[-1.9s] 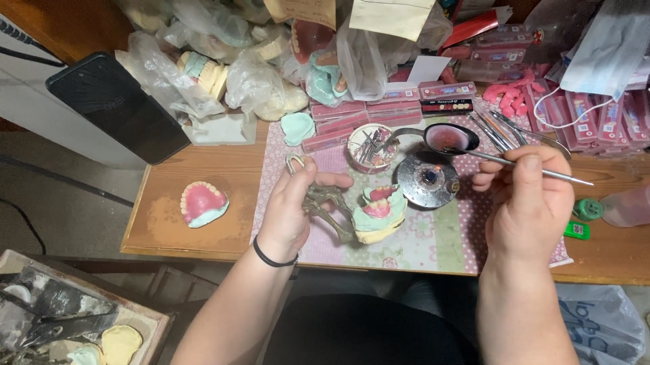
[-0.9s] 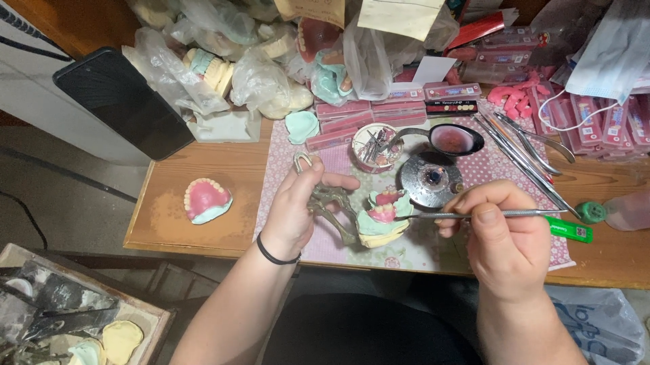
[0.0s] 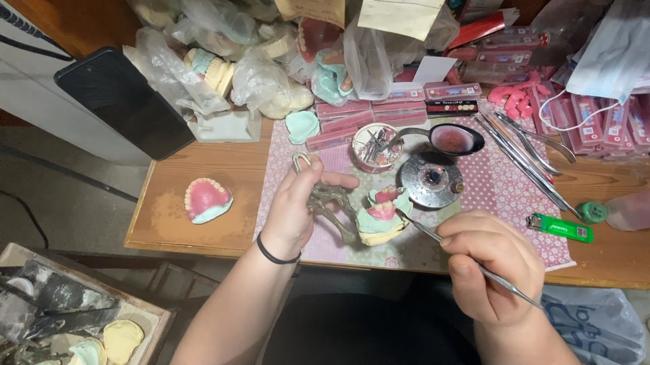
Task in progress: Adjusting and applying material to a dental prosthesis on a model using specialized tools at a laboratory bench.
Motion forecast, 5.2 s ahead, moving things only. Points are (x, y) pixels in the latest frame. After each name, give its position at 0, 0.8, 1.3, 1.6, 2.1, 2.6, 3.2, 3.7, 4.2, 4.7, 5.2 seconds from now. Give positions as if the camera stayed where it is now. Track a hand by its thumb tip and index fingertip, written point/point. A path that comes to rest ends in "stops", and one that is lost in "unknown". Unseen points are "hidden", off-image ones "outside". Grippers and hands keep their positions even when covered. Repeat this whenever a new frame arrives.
dental model with pink wax denture on metal articulator: (372, 216) (374, 216) (373, 214) (372, 213) (372, 220) (367, 223) (354, 223) (348, 223) (343, 232) (347, 223) (371, 199)
metal wax carving tool: (470, 261) (461, 244) (544, 175) (541, 182) (432, 216) (423, 210) (423, 222) (412, 229) (407, 240) (480, 231) (510, 204)
left hand: (318, 163)/(328, 173) (319, 162)/(332, 173) (319, 161)/(335, 173) (318, 160)/(342, 175) (315, 168)/(351, 179) (315, 169)/(328, 159) (293, 251)/(285, 169) (360, 271)/(349, 208) (355, 273)/(359, 209) (353, 270)/(348, 203) (384, 238)/(377, 176)
right hand: (460, 258)/(449, 247) (455, 246)/(444, 233) (558, 165)/(543, 166) (548, 173)/(540, 171) (398, 263)/(420, 221) (374, 277)/(415, 220) (346, 277)/(400, 243) (347, 272)/(386, 249) (342, 275)/(376, 253) (471, 236)/(462, 199) (510, 194)/(490, 186)

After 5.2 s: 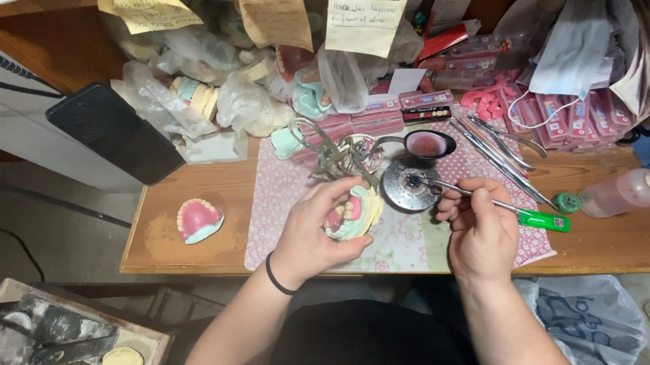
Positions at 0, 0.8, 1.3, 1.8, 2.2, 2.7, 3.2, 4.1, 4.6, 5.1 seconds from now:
metal wax carving tool: (483, 199) (496, 174) (477, 185) (424, 231) (418, 236) (417, 230) (419, 228) (492, 164) (495, 174) (424, 229)
right hand: (482, 189)/(464, 184) (499, 171)/(493, 169) (487, 184)/(479, 182) (430, 231)/(421, 225) (424, 241)/(419, 232) (420, 232)/(416, 231) (413, 231)/(412, 233) (499, 160)/(490, 157) (501, 171)/(488, 168) (427, 233)/(417, 224)

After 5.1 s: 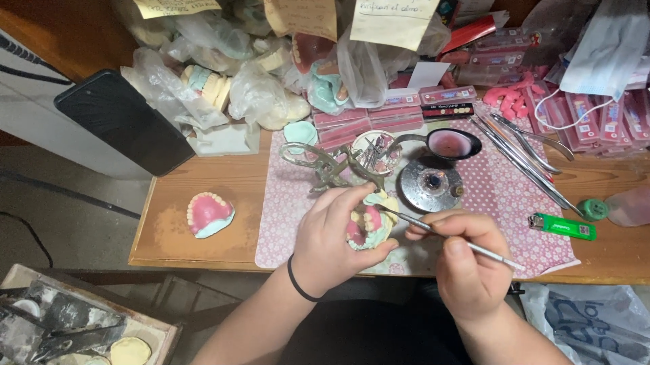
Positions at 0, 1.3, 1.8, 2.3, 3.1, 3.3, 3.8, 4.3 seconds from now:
metal wax carving tool: (449, 237) (471, 253) (490, 201) (494, 204) (490, 208) (447, 252) (406, 272) (409, 268)
left hand: (395, 241)/(370, 189) (393, 238)/(363, 184) (396, 242)/(361, 186) stops
right hand: (453, 242)/(440, 231) (469, 248)/(455, 236) (496, 195)/(486, 192) (499, 196)/(488, 195) (497, 201)/(484, 201) (455, 259)/(441, 244) (403, 282)/(393, 264) (409, 280)/(399, 262)

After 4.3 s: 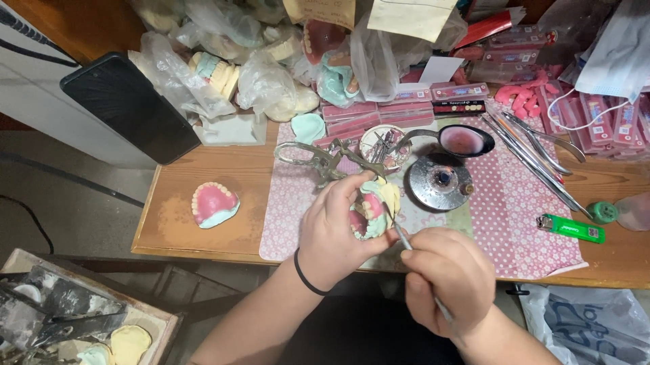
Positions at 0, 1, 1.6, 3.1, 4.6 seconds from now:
dental model with pink wax denture on metal articulator: (373, 199) (388, 213) (395, 227) (386, 202) (381, 193)
metal wax carving tool: (418, 266) (438, 222) (440, 224) (501, 212) (517, 190)
left hand: (400, 230)/(366, 178) (408, 240)/(394, 193) (413, 257)/(404, 205) (398, 165)/(411, 143) (386, 158)/(409, 143)
right hand: (418, 277)/(408, 259) (399, 258)/(424, 224) (401, 257)/(432, 241) (501, 210)/(490, 189) (544, 183)/(519, 185)

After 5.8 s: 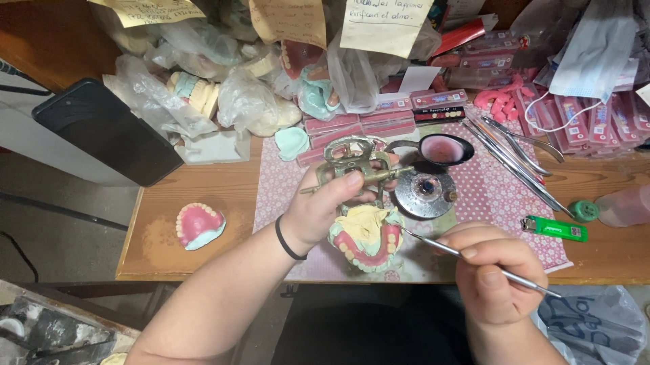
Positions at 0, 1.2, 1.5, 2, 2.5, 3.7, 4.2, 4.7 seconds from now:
dental model with pink wax denture on metal articulator: (364, 215) (366, 208) (358, 212) (354, 219) (351, 221) (351, 216) (349, 208) (360, 216)
metal wax carving tool: (475, 261) (509, 181) (509, 187) (453, 233) (451, 242) (461, 246) (490, 217) (489, 203)
left hand: (362, 174)/(390, 160) (367, 186)/(369, 131) (364, 188)/(376, 143) (367, 183)/(378, 146) (366, 184)/(378, 149) (326, 171)/(357, 144) (329, 163)/(353, 132) (375, 200)/(367, 132)
right hand: (489, 271)/(471, 257) (524, 172)/(503, 173) (526, 179)/(505, 182) (457, 236)/(444, 227) (452, 245)/(438, 237) (484, 256)/(453, 239) (510, 217)/(484, 209) (500, 191)/(477, 194)

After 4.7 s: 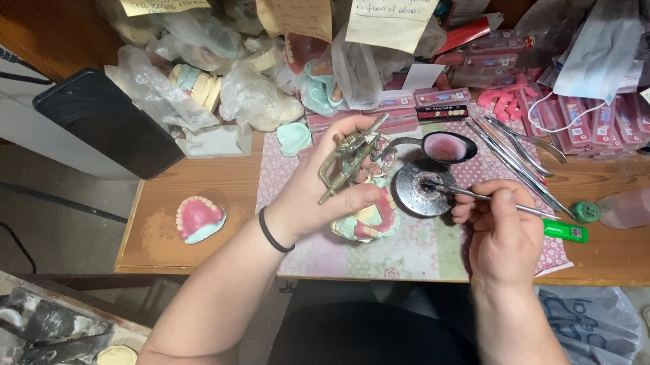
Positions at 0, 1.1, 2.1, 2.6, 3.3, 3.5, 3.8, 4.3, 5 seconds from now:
dental model with pink wax denture on metal articulator: (364, 211) (355, 206) (354, 204) (354, 202) (350, 199) (349, 197) (348, 197) (358, 202) (353, 200)
metal wax carving tool: (492, 201) (497, 205) (491, 209) (434, 244) (445, 259) (438, 264) (437, 264) (518, 178) (431, 224)
left hand: (379, 195)/(371, 126) (353, 261)/(336, 204) (385, 251)/(333, 219) (385, 256)/(330, 220) (375, 264)/(311, 207) (370, 264)/(304, 198) (369, 262)/(303, 197) (380, 246)/(347, 199) (365, 221)/(365, 210)
right hand: (503, 189)/(480, 191) (510, 195)/(486, 196) (504, 198)/(482, 201) (436, 244)/(419, 237) (452, 262)/(434, 252) (442, 270)/(421, 254) (444, 267)/(424, 254) (526, 166)/(507, 169) (432, 223)/(416, 217)

